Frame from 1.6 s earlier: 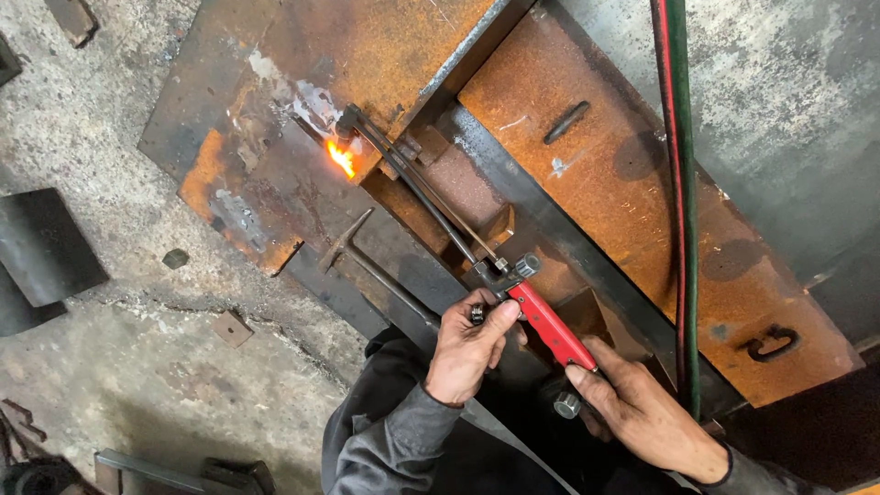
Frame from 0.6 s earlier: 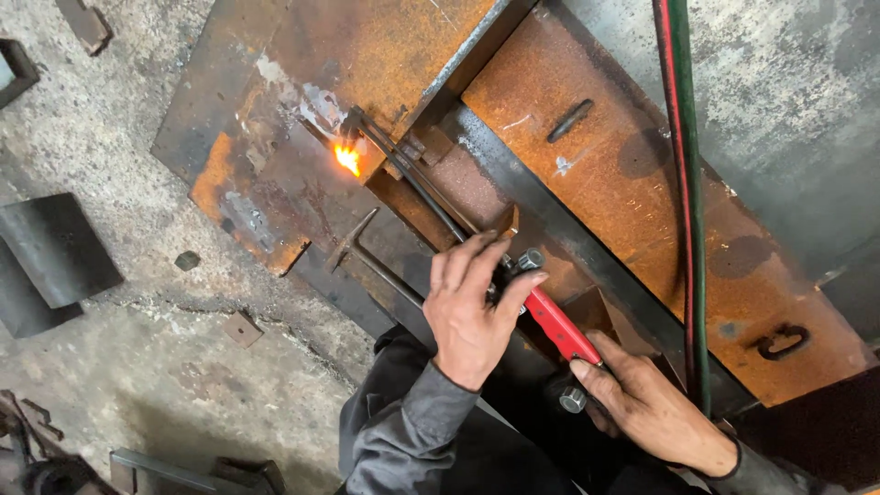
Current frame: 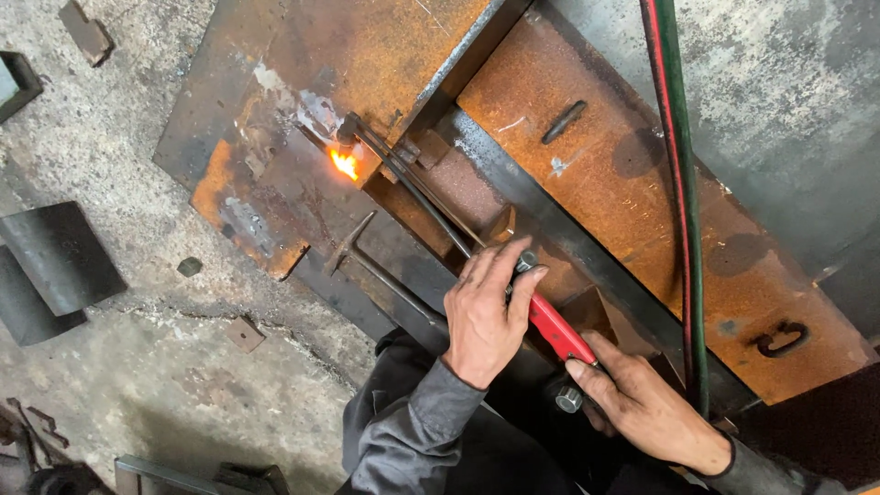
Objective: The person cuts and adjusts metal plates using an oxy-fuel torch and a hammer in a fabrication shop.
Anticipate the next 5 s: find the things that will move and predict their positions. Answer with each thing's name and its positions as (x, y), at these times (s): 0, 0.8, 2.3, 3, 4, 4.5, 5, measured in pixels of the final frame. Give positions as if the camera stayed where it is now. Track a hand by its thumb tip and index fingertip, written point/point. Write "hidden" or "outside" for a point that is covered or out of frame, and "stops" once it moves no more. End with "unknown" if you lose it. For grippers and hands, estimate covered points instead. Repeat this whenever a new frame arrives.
left hand: (540, 271)/(524, 239) (540, 270)/(524, 244) (535, 273)/(519, 249) (541, 272)/(522, 250) (540, 270)/(521, 252) (540, 274)/(520, 253) (542, 273)/(513, 253)
right hand: (567, 366)/(555, 349) (563, 368)/(554, 343) (556, 373)/(551, 348) stops

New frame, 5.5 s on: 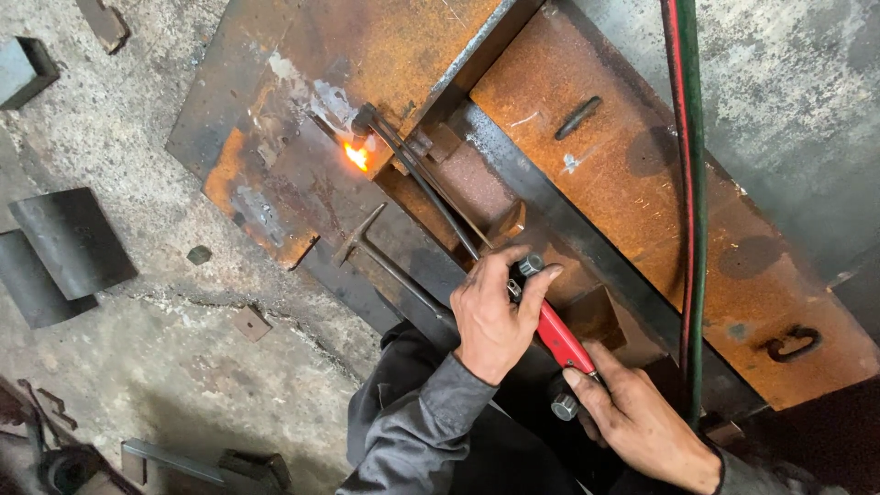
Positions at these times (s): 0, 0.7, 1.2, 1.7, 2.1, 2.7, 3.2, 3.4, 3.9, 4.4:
left hand: (554, 270)/(521, 252) (550, 272)/(528, 250) (551, 272)/(528, 250) (552, 274)/(528, 251) (551, 276)/(529, 254) (552, 276)/(528, 254) (555, 278)/(530, 252) (556, 286)/(519, 245) (525, 295)/(517, 287) (527, 308)/(532, 306)

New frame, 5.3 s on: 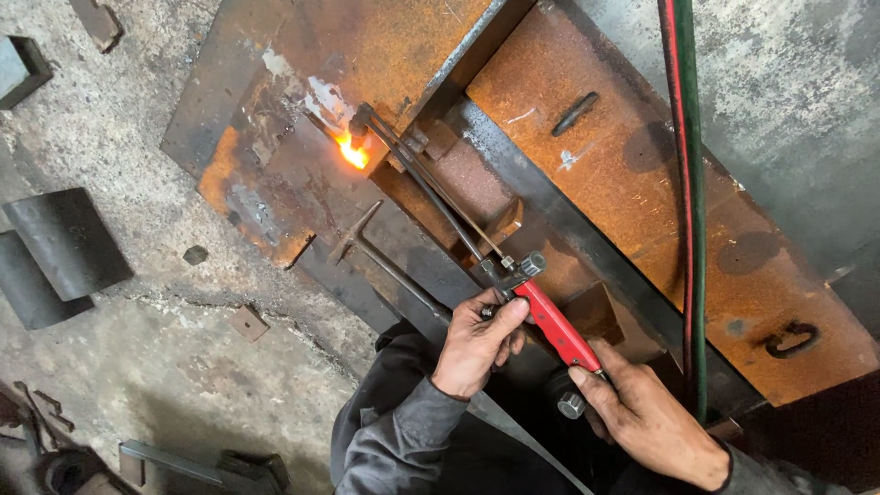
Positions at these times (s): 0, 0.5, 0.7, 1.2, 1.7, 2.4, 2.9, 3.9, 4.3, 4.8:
left hand: (519, 304)/(529, 306) (506, 294)/(482, 293) (525, 304)/(496, 296) (582, 445)/(562, 395) (578, 424)/(573, 400) (581, 427)/(573, 399) (507, 314)/(498, 320) (511, 308)/(520, 301) (496, 287)/(476, 275) (543, 279)/(524, 240)

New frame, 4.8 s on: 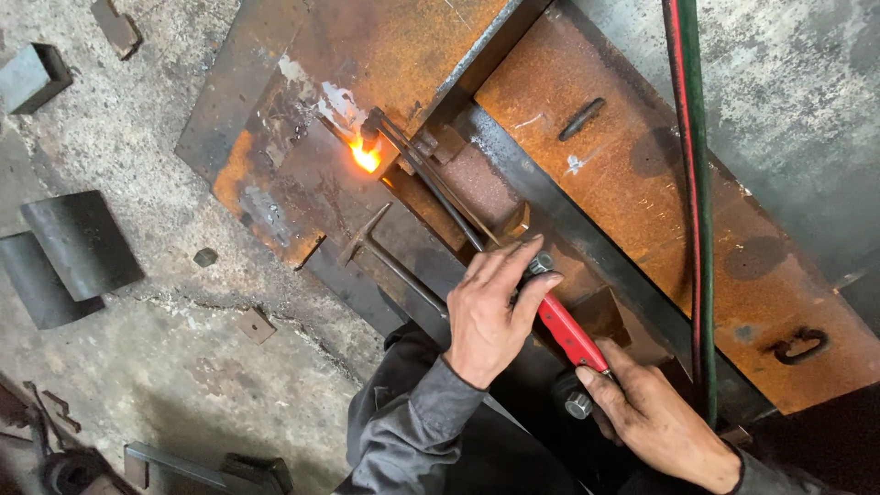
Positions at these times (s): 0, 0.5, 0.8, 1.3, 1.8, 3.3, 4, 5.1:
right hand: (574, 374)/(567, 341) (572, 374)/(567, 349) (574, 375)/(569, 351) (573, 374)/(566, 346) (570, 374)/(564, 349) (573, 375)/(565, 351) (580, 379)/(575, 357) (601, 383)/(597, 354)

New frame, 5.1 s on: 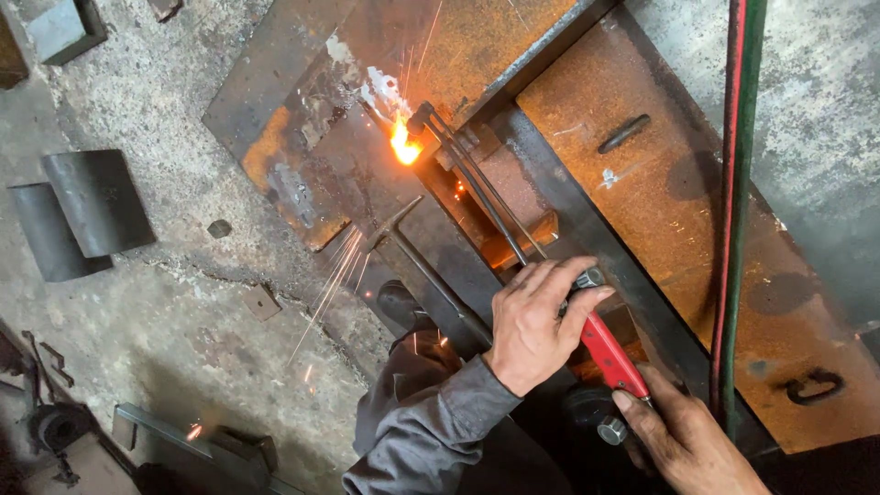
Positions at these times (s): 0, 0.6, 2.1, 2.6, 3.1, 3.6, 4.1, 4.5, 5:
oxy-fuel cutting torch with red handle: (579, 311) (588, 306) (573, 266) (553, 263) (542, 349) (435, 369) (362, 362) (345, 364) (349, 353)
left hand: (606, 292)/(589, 261) (607, 290)/(590, 256) (619, 278)/(601, 247) (600, 267)/(582, 238) (481, 376)/(466, 342) (398, 415)/(376, 392) (321, 402)/(326, 373) (332, 379)/(342, 356) (336, 362)/(342, 340)
right hand: (619, 402)/(615, 373) (644, 400)/(646, 365) unknown

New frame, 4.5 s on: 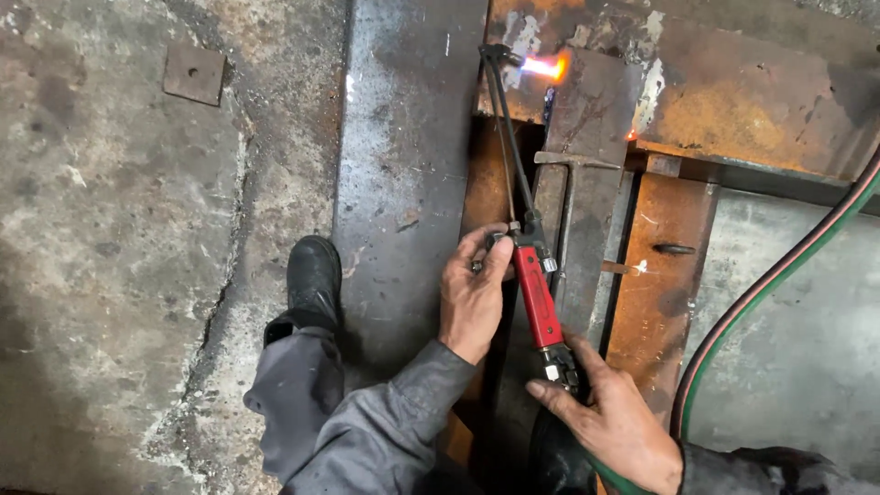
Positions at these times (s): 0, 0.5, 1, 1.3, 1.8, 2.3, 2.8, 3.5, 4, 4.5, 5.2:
oxy-fuel cutting torch with red handle: (525, 241) (540, 234) (528, 227) (513, 228) (507, 231) (518, 221) (507, 236) (448, 218) (478, 240) (466, 236) (466, 233)
left hand: (505, 243)/(507, 231) (524, 231)/(524, 217) (508, 222)/(510, 211) (495, 222)/(493, 207) (491, 226)/(487, 208) (506, 209)/(500, 206) (493, 203)/(490, 200) (439, 210)/(438, 207) (452, 235)/(458, 225) (448, 229)/(459, 221) (448, 230)/(462, 218)
right hand: (533, 385)/(554, 325) (542, 377)/(561, 321) (523, 374)/(543, 315) (498, 375)/(521, 322) (486, 369)/(499, 326) (501, 366)/(516, 317) (486, 352)/(518, 309) (438, 333)/(483, 275) (448, 352)/(490, 322) (431, 324)/(475, 310) (427, 322)/(472, 303)

